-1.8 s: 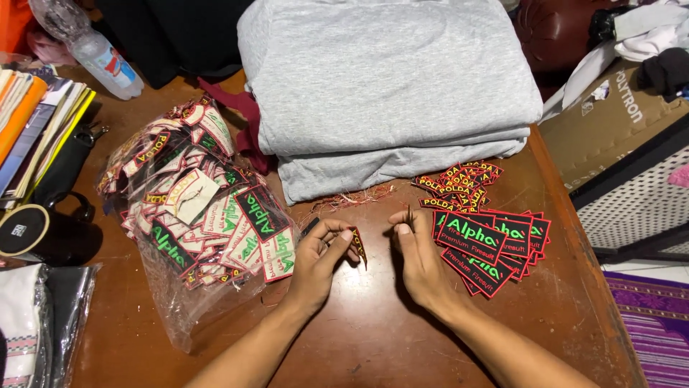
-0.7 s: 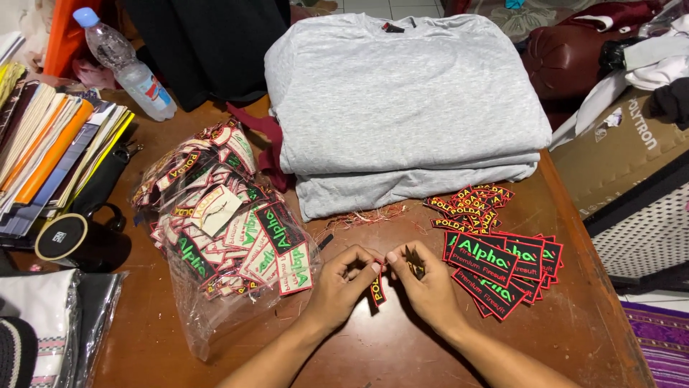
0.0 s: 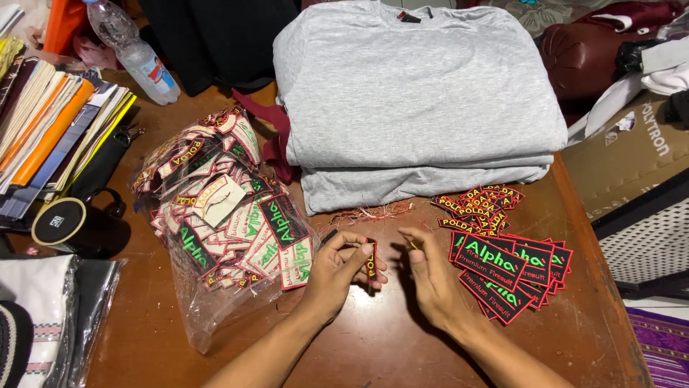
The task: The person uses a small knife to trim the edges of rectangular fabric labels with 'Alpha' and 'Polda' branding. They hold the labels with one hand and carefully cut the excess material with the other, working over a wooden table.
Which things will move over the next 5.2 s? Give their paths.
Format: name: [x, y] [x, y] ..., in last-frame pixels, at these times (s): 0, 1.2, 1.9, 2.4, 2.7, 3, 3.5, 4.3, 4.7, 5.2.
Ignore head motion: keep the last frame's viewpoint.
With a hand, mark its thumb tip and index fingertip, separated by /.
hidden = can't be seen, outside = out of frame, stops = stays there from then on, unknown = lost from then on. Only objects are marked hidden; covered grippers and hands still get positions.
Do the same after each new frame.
right hand: [415, 254]/[402, 232] [416, 260]/[393, 237] [408, 257]/[390, 246] [412, 255]/[395, 243] [409, 257]/[392, 245] stops

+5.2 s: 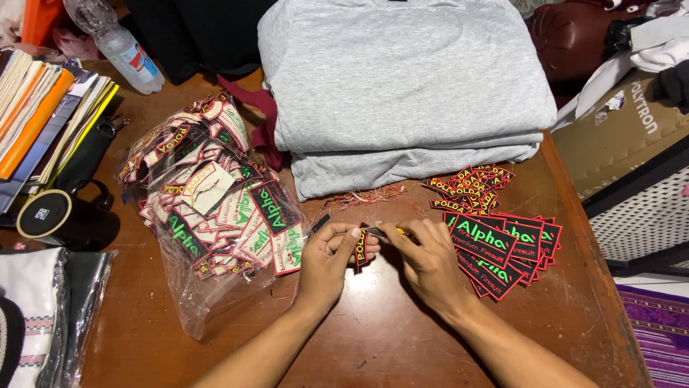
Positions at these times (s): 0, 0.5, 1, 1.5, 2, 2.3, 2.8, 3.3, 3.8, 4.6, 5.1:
right hand: [398, 241]/[381, 230] [398, 239]/[381, 228] [393, 243]/[377, 235] [393, 243]/[380, 230] [398, 234]/[388, 216] [399, 236]/[384, 226] [398, 235]/[384, 226] [399, 234]/[383, 228] stops

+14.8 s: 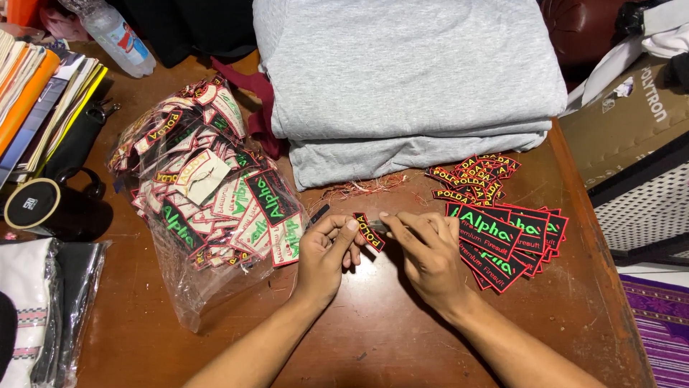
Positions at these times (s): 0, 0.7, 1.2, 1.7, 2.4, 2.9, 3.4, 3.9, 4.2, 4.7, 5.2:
small curved POLDA patch: [369, 234] [371, 235] [369, 235] [372, 237] [365, 229] [368, 231] [377, 219] [379, 215] [378, 217] [372, 225] [374, 229]
left hand: [354, 222]/[360, 226] [355, 223]/[362, 228] [355, 223]/[360, 226] [359, 225]/[364, 228] [362, 231]/[361, 230] [356, 227]/[365, 232] [362, 226]/[371, 228] [362, 226]/[372, 221] [369, 233]/[371, 222] [357, 228]/[365, 227] [359, 230]/[365, 228]

